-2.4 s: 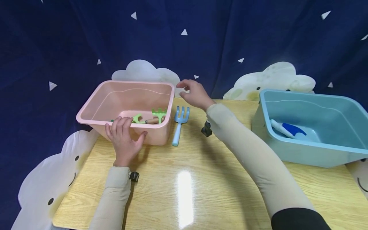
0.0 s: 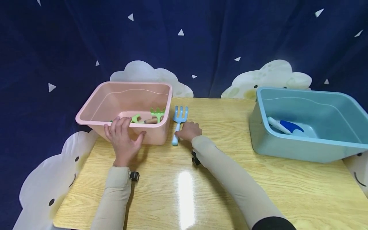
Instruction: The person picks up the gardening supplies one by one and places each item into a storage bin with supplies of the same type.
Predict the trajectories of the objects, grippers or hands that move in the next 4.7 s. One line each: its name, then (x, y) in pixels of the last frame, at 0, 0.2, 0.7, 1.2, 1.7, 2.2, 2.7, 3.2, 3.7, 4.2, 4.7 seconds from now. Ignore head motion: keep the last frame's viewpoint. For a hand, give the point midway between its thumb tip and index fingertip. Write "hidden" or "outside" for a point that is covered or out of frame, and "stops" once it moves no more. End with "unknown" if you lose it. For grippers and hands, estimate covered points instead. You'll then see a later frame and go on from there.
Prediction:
light blue garden fork: (178, 125) (182, 125) (193, 124) (196, 123) (197, 123) (197, 124) (196, 125) (195, 126) (194, 129) stops
right hand: (181, 134) (185, 134) (196, 132) (199, 131) (202, 131) (203, 132) (204, 129) (202, 126) (201, 133) stops

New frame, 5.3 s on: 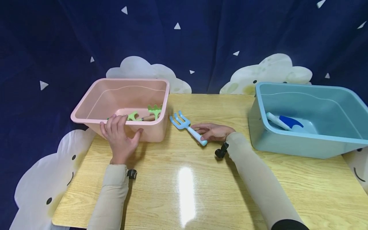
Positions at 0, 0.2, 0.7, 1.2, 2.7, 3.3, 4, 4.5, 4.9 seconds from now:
light blue garden fork: (189, 129) (189, 130) (187, 129) (187, 128) (192, 96) (188, 83) (176, 74) (150, 81) (146, 84)
right hand: (197, 133) (197, 133) (196, 134) (196, 133) (200, 104) (198, 93) (186, 84) (162, 91) (157, 92)

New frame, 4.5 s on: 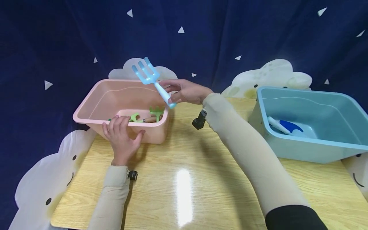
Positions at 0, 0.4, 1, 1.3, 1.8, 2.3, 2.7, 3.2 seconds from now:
light blue garden fork: (156, 84) (151, 86) (142, 88) (143, 119) stops
right hand: (166, 93) (160, 94) (152, 96) (157, 92) (182, 94) (194, 107) (214, 121) (250, 142)

